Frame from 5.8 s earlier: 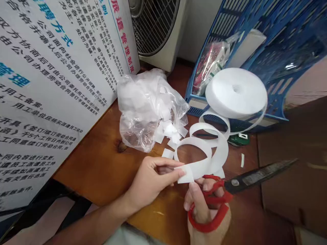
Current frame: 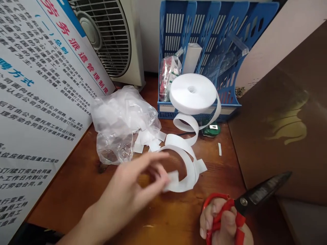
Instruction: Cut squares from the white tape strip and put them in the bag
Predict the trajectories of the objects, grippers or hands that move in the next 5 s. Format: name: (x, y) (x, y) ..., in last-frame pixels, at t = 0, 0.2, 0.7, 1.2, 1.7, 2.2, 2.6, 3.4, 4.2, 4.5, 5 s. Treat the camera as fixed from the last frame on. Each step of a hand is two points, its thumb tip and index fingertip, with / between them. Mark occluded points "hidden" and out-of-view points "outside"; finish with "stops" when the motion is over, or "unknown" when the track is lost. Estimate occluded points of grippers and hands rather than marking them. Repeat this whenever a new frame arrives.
red-handled scissors: hidden (243, 204) (233, 200) (230, 186) (206, 183) (217, 188) (218, 187) (209, 189) (209, 188) (200, 181) (186, 219)
white tape strip: (188, 161) (188, 161) (186, 152) (184, 151) (184, 162) (190, 158) (192, 156) (188, 158) (188, 159) (185, 154) (171, 166)
white tape square: (172, 180) (198, 211) (184, 180) (155, 165) (161, 181) (165, 183) (166, 178) (163, 174) (162, 180) (158, 175) (162, 174)
left hand: (167, 177)/(170, 164) (194, 211)/(198, 212) (181, 179)/(182, 181) (151, 160)/(151, 164) (160, 175)/(153, 169) (168, 181)/(169, 181) (166, 176)/(170, 171) (163, 172)/(166, 177) (166, 181)/(166, 179) (160, 176)/(164, 175) (161, 175)/(163, 169)

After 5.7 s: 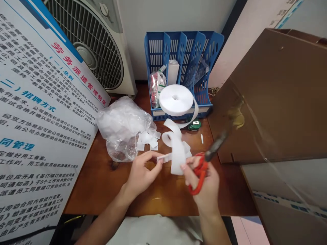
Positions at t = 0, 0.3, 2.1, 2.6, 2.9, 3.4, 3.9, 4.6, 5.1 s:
red-handled scissors: (208, 156) (247, 154) (219, 151) (198, 165) (186, 173) (166, 186) (165, 184) (166, 184) (168, 187)
white tape strip: (177, 146) (193, 143) (170, 148) (168, 142) (166, 143) stops
white tape square: (163, 159) (146, 153) (155, 167) (148, 162) (144, 167) stops
left hand: (163, 160)/(165, 161) (143, 152)/(145, 152) (154, 166)/(155, 165) (149, 161)/(150, 157) (143, 166)/(146, 162) (147, 167)/(149, 164) stops
right hand: (182, 163)/(194, 168) (218, 149)/(226, 154) (201, 150)/(206, 156) unknown

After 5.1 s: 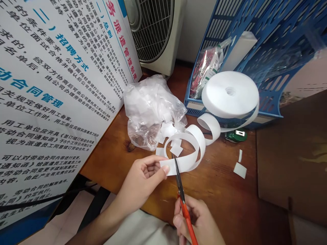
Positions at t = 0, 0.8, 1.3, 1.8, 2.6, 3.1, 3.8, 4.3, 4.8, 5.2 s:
red-handled scissors: (182, 195) (181, 194) (182, 195) (195, 193) (240, 191) (241, 191) (242, 191) (241, 191) (246, 195) (215, 173)
white tape strip: (196, 144) (196, 142) (195, 143) (201, 148) (201, 148) (201, 148) (203, 147) (203, 146) (203, 143) (203, 135)
white tape square: (168, 167) (168, 168) (167, 167) (165, 158) (183, 172) (194, 180) (189, 172) (193, 173) (195, 164) (179, 147)
left hand: (171, 167)/(173, 162) (171, 167)/(174, 163) (170, 166)/(173, 162) (165, 156)/(164, 151) (172, 127)/(176, 126) (189, 180)/(190, 182) (189, 172)/(193, 173) (192, 172)/(195, 174) (193, 165)/(197, 165) (185, 147)/(185, 142)
right hand: (171, 217)/(178, 219) (169, 212)/(179, 216) (168, 210)/(179, 217) (178, 209)/(189, 220) (217, 190)/(215, 194) (223, 190)/(217, 194) (224, 190)/(217, 194) (222, 192)/(217, 196) (225, 193)/(220, 199) (194, 171)/(198, 186)

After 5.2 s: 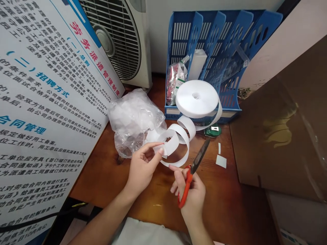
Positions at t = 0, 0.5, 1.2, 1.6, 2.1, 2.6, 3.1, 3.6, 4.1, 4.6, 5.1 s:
red-handled scissors: (193, 168) (209, 155) (204, 159) (205, 162) (206, 163) (206, 190) (186, 186) (167, 183) stops
white tape strip: (180, 136) (182, 142) (182, 142) (182, 142) (182, 142) (178, 140) stops
white tape square: (159, 150) (165, 169) (169, 158) (170, 161) (169, 162) (158, 155) (153, 160) stops
left hand: (164, 150)/(165, 146) (166, 167)/(166, 166) (172, 158)/(168, 149) (172, 161)/(174, 155) (171, 161)/(174, 156) (157, 154)/(160, 152) (151, 159)/(153, 155) stops
right hand: (176, 170)/(182, 183) (183, 155)/(190, 164) (177, 161)/(186, 169) (178, 168)/(188, 174) (176, 168)/(187, 174) (190, 206)/(195, 203) unknown

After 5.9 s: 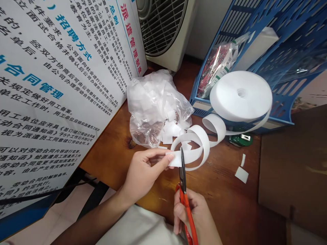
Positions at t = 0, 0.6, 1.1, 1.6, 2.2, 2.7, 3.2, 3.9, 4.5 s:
red-handled scissors: (183, 185) (182, 185) (218, 199) (248, 199) (247, 198) (249, 198) (248, 198) (250, 199) (215, 188)
white tape strip: (201, 141) (199, 140) (210, 140) (210, 140) (210, 140) (210, 140) (210, 140) (214, 141) (215, 153)
white tape square: (174, 159) (173, 159) (170, 141) (176, 130) hidden hidden hidden hidden hidden
left hand: (173, 157)/(176, 156) (174, 156)/(177, 156) (168, 142)/(166, 137) (173, 131)/(174, 132) (170, 127)/(172, 128) (173, 128)/(178, 123) (183, 140)/(184, 141) (207, 162)/(207, 162) (199, 169)/(204, 172)
right hand: (173, 200)/(177, 210) (171, 197)/(176, 209) (199, 208)/(196, 210) (224, 200)/(218, 201) (223, 198)/(218, 200) (223, 198)/(220, 201) (227, 197)/(220, 200) (231, 198)/(221, 199) (205, 192)/(197, 196)

